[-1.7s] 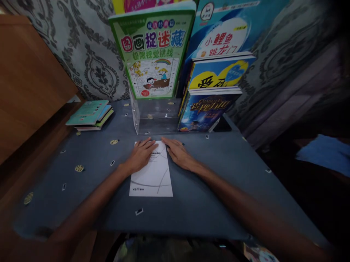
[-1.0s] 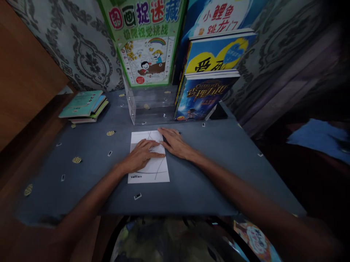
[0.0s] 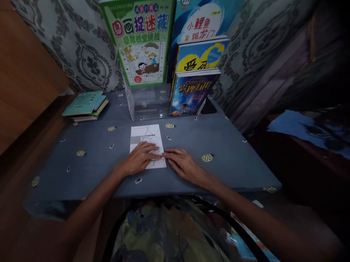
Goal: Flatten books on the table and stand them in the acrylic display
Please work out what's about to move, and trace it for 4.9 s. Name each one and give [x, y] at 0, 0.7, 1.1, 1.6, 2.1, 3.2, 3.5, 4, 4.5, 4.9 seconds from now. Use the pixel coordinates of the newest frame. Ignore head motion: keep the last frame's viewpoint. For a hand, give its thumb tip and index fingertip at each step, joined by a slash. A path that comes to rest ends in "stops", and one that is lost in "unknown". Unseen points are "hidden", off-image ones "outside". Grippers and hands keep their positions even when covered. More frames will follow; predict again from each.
white booklet with gray lines: [147, 146] [147, 146] [147, 146] [147, 146] [147, 146] [149, 146] [149, 146] [146, 135] [147, 98] [141, 28]
left hand: [151, 157]/[162, 157] [123, 174]/[137, 169] [123, 181]/[136, 169] [133, 157]/[135, 153] [132, 137]/[133, 133] [138, 132]/[132, 136] [138, 137]/[136, 138] [134, 126]/[134, 128] [131, 93]/[132, 97] [114, 24]/[118, 36]
right hand: [170, 160]/[159, 155] [158, 168]/[149, 163] [152, 184]/[147, 166] [164, 182]/[158, 167] [162, 159]/[161, 161] [164, 151]/[157, 149] [164, 148]/[158, 144] [159, 132]/[158, 134] [162, 103]/[159, 107] [164, 39]/[159, 46]

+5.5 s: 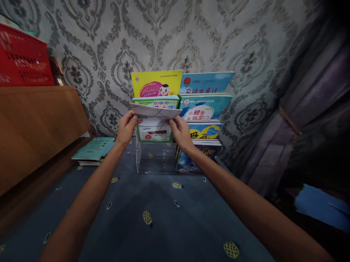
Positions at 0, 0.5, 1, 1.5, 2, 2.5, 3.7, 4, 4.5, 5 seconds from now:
white booklet with gray lines: [155, 118] [153, 125] stops
teal Journey to the West book: [94, 148] [94, 148] [94, 148] [94, 148] [94, 148] [94, 148] [94, 148] [93, 147] [91, 150] [95, 171]
left hand: [139, 115]/[139, 118] [140, 121]/[139, 124] [139, 124]/[140, 127] [139, 123]/[139, 125] [139, 123]/[139, 125] [139, 123]/[139, 126] [106, 158]/[100, 151] [102, 158]/[99, 151] [94, 160]/[98, 157] [111, 177]/[111, 180]
right hand: [169, 119]/[165, 120] [167, 124]/[167, 128] [168, 128]/[169, 114] [167, 133]/[171, 114] [165, 134]/[170, 119] [165, 135]/[169, 120] [161, 191]/[153, 186] [162, 191]/[154, 189] [163, 192]/[155, 191] [163, 193]/[155, 192]

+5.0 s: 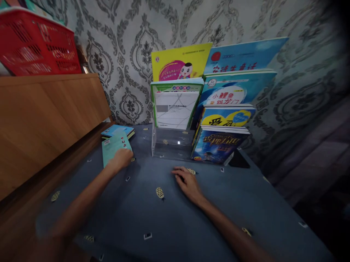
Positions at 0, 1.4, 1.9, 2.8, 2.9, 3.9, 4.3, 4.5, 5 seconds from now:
teal Journey to the West book: [116, 150] [160, 188] [209, 212] [205, 208] stops
left hand: [130, 157]/[130, 159] [146, 172]/[141, 167] [181, 187]/[175, 182] [185, 185]/[191, 181] [185, 184]/[191, 180] [184, 183]/[188, 181] stops
right hand: [176, 176]/[169, 174] [183, 172]/[179, 169] [225, 179]/[218, 177] [242, 184]/[232, 185] [241, 185]/[231, 186] [227, 191]/[221, 188] stops

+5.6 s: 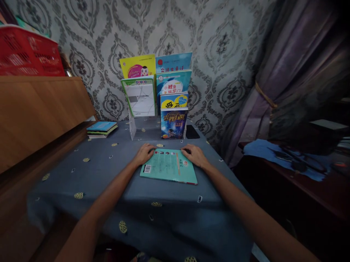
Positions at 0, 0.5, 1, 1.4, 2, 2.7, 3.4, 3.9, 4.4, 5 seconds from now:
teal Journey to the West book: [168, 164] [168, 164] [168, 164] [168, 164] [168, 164] [168, 164] [168, 164] [168, 164] [170, 160] [165, 148]
left hand: [153, 150]/[157, 149] [154, 150]/[157, 150] [154, 150]/[157, 150] [155, 150]/[157, 150] [162, 155]/[164, 151] [160, 153]/[165, 149] [164, 156]/[164, 152] [174, 175]/[173, 160] [168, 167]/[172, 160] [164, 147]/[165, 151]
right hand: [182, 151]/[180, 151] [182, 151]/[180, 151] [182, 151]/[180, 151] [182, 151]/[180, 151] [179, 149]/[176, 150] [164, 150]/[158, 145] [171, 147]/[165, 141] [172, 147]/[165, 146] [172, 147]/[163, 145] [176, 135]/[174, 147]

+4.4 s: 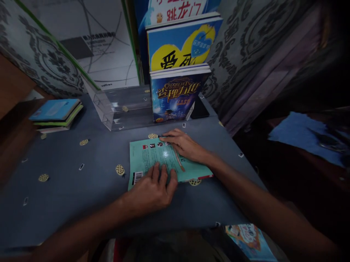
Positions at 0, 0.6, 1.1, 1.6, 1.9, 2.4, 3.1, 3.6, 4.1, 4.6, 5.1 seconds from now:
teal Journey to the West book: [167, 161] [161, 152] [148, 143] [157, 161] [160, 163] stops
left hand: [168, 183]/[173, 171] [160, 168]/[162, 167] [113, 137]/[123, 143] [137, 156]/[133, 162] [133, 151]/[130, 158] [136, 145]/[138, 136] [135, 145]/[139, 135] [136, 145]/[139, 137] [141, 143]/[144, 138] [168, 138]/[174, 134] [167, 137]/[174, 130]
right hand: [170, 142]/[156, 140] [178, 128]/[174, 144] [177, 134]/[166, 130] [171, 147]/[168, 147] [171, 147]/[173, 148] [169, 138]/[175, 142] [138, 152]/[132, 144] [158, 148]/[153, 137] [175, 131]/[167, 128] [179, 126]/[171, 125] [179, 125]/[171, 123]

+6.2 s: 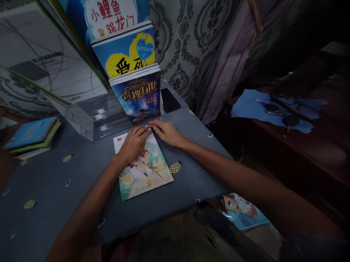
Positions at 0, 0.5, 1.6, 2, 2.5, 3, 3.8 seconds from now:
teal Journey to the West book: [141, 161] [141, 161] [127, 161] [122, 163] stops
left hand: [145, 137]/[153, 132] [155, 157]/[162, 151] [164, 193]/[154, 188] [147, 157]/[143, 149] [147, 150]/[143, 146] [145, 149]/[142, 147] [136, 151]/[132, 147]
right hand: [153, 127]/[146, 126] [154, 128]/[146, 128] [151, 130]/[145, 128] [149, 131]/[143, 131] [150, 129]/[144, 130] [151, 128]/[145, 129] [147, 143]/[145, 133]

